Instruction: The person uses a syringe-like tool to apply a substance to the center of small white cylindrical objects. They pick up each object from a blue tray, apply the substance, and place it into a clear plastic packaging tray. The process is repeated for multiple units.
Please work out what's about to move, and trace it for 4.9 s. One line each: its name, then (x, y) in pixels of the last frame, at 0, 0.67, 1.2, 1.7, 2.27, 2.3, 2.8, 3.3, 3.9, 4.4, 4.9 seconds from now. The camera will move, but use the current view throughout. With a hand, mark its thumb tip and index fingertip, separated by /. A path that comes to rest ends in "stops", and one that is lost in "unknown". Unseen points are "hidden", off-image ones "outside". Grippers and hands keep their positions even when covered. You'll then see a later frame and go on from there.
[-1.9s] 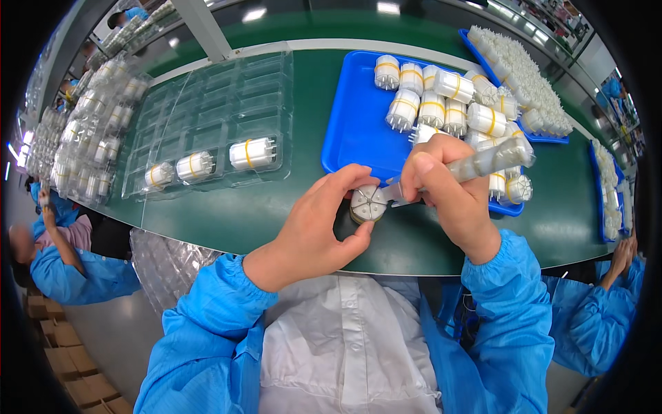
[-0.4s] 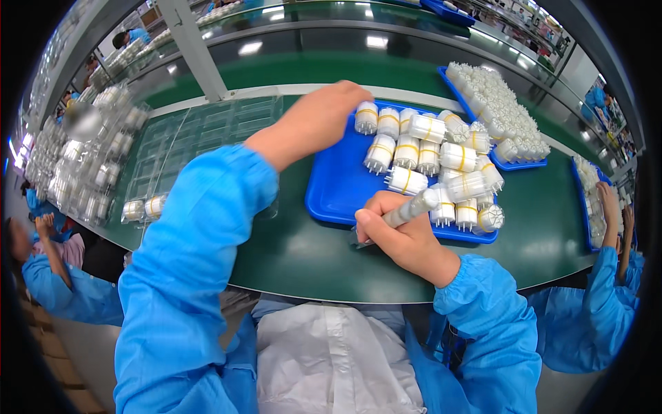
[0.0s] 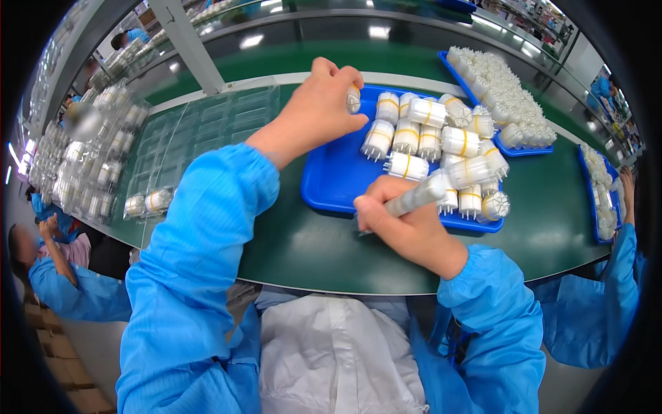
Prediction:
syringe-like tool with flat metal tip: (405, 203) (422, 206) (421, 205) (420, 205) (421, 200) (423, 196) (422, 198) (418, 201) (462, 168) (467, 157) (454, 178)
white cylinder bundle with yellow band: (352, 100) (344, 234) (342, 232) (348, 233) (347, 232) (346, 231) (348, 231) (349, 233) (249, 216) stops
white cylinder bundle with yellow band: (378, 140) (378, 140) (378, 140) (378, 140) (378, 140) (378, 140) (378, 140) (378, 140) (378, 140) (384, 134) (356, 215)
left hand: (356, 116)/(354, 91) (350, 252)/(349, 211) (349, 246)/(344, 204) (348, 246)/(344, 199) (348, 245)/(344, 198) (349, 245)/(344, 199) (349, 245)/(344, 198) (358, 249)/(352, 208) (260, 220)/(250, 186) (379, 157)/(377, 130) (353, 235)/(358, 203)
right hand: (357, 203)/(371, 219) (376, 197)/(382, 218) (376, 198)/(386, 223) (372, 199)/(383, 219) (376, 192)/(386, 215) (379, 189)/(388, 212) (378, 191)/(388, 213) (372, 194)/(384, 214) (437, 141)/(434, 170) (443, 129)/(439, 158) (422, 155)/(424, 188)

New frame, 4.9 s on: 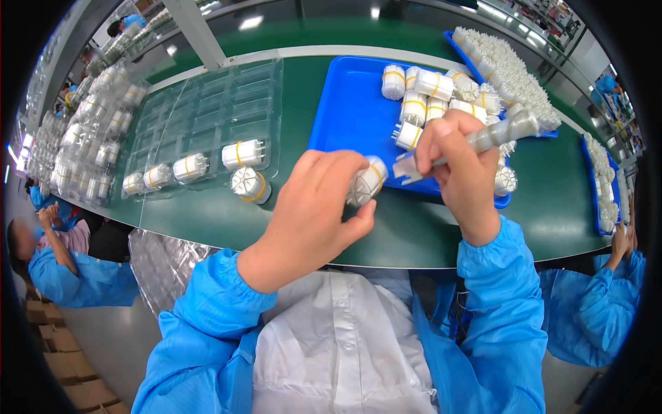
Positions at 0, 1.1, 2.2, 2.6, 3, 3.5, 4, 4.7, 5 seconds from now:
syringe-like tool with flat metal tip: (468, 145) (439, 165) (442, 159) (435, 165) (435, 162) (441, 161) (429, 168) (424, 181) (381, 218)
white cylinder bundle with yellow band: (250, 185) (250, 185) (250, 185) (250, 185) (250, 185) (250, 185) (251, 180) (248, 127) (248, 101)
white cylinder bundle with yellow band: (365, 181) (357, 199) (360, 197) (362, 198) (363, 200) (283, 244) (242, 213) hidden hidden
left hand: (362, 203)/(368, 169) (363, 217)/(359, 165) (363, 216)/(358, 163) (358, 215)/(359, 162) (367, 220)/(365, 167) (289, 250)/(276, 200) (255, 184)/(242, 158) (267, 84)/(255, 76) (357, 68)/(349, 64)
right hand: (436, 120)/(437, 155) (393, 155)/(405, 180) (401, 146)/(412, 172) (387, 157)/(401, 180) (387, 157)/(402, 180) (400, 146)/(408, 172) (387, 156)/(398, 180) (377, 172)/(395, 188) (354, 198)/(374, 206)

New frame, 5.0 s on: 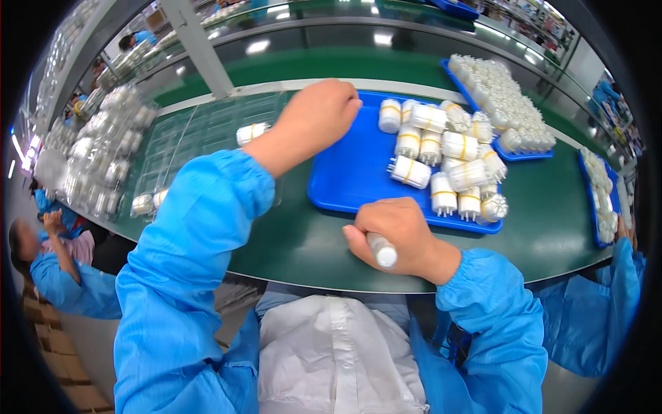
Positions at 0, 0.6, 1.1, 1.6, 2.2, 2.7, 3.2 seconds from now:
syringe-like tool with flat metal tip: (376, 246) (394, 216) (430, 200) (422, 209) (423, 204) (424, 205) (430, 195)
white cylinder bundle with yellow band: (390, 115) (371, 124) (352, 236) (354, 232) (357, 234) stops
left hand: (356, 104)/(349, 100) (368, 141)/(363, 102) (354, 255)/(352, 216) (362, 248)/(357, 208) (363, 248)/(359, 207) stops
right hand: (351, 228)/(370, 235) (358, 215)/(376, 226) (393, 185)/(399, 211) (374, 204)/(388, 224) (380, 198)/(392, 219) (378, 201)/(393, 221) (384, 191)/(398, 213)

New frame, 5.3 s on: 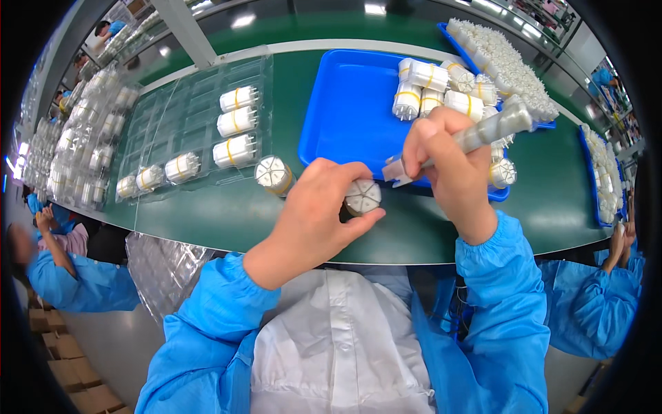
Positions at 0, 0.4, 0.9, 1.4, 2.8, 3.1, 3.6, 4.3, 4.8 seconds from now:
syringe-like tool with flat metal tip: (459, 144) (440, 154) (443, 148) (447, 147) (441, 156) (451, 142) (444, 152) (438, 162) (507, 122)
white cylinder bundle with yellow band: (274, 175) (274, 175) (274, 175) (274, 175) (274, 175) (274, 175) (274, 175) (242, 50) (249, 58)
white cylinder bundle with yellow band: (362, 197) (358, 191) (362, 189) (365, 191) (368, 196) (357, 207) (253, 202) (246, 124) (245, 74)
left hand: (373, 213)/(369, 174) (371, 208)/(364, 168) (369, 210)/(368, 165) (367, 212)/(357, 164) (371, 219)/(369, 170) (366, 227)/(363, 186) (280, 200)/(262, 153) (247, 55)/(235, 43) (374, 113)/(370, 101)
right hand: (417, 123)/(424, 158) (391, 142)/(404, 172) (400, 136)/(411, 165) (401, 135)/(415, 165) (389, 152)/(406, 178) (410, 129)/(420, 159) (407, 132)/(415, 160) (390, 149)/(404, 176) (480, 89)/(476, 121)

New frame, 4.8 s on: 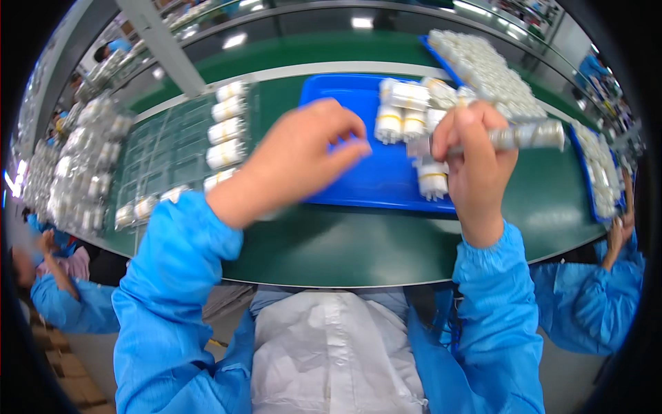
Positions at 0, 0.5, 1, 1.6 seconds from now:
syringe-like tool with flat metal tip: (486, 141) (482, 129) (437, 175) (419, 186)
white cylinder bundle with yellow band: (389, 124) (389, 128) (347, 222) (349, 221)
left hand: (355, 140)/(352, 128) (387, 144)/(386, 112) (353, 235)/(354, 202) (358, 236)/(352, 196)
right hand: (457, 110)/(455, 142) (456, 100)/(450, 132) (391, 161)/(403, 191) (368, 184)/(384, 205)

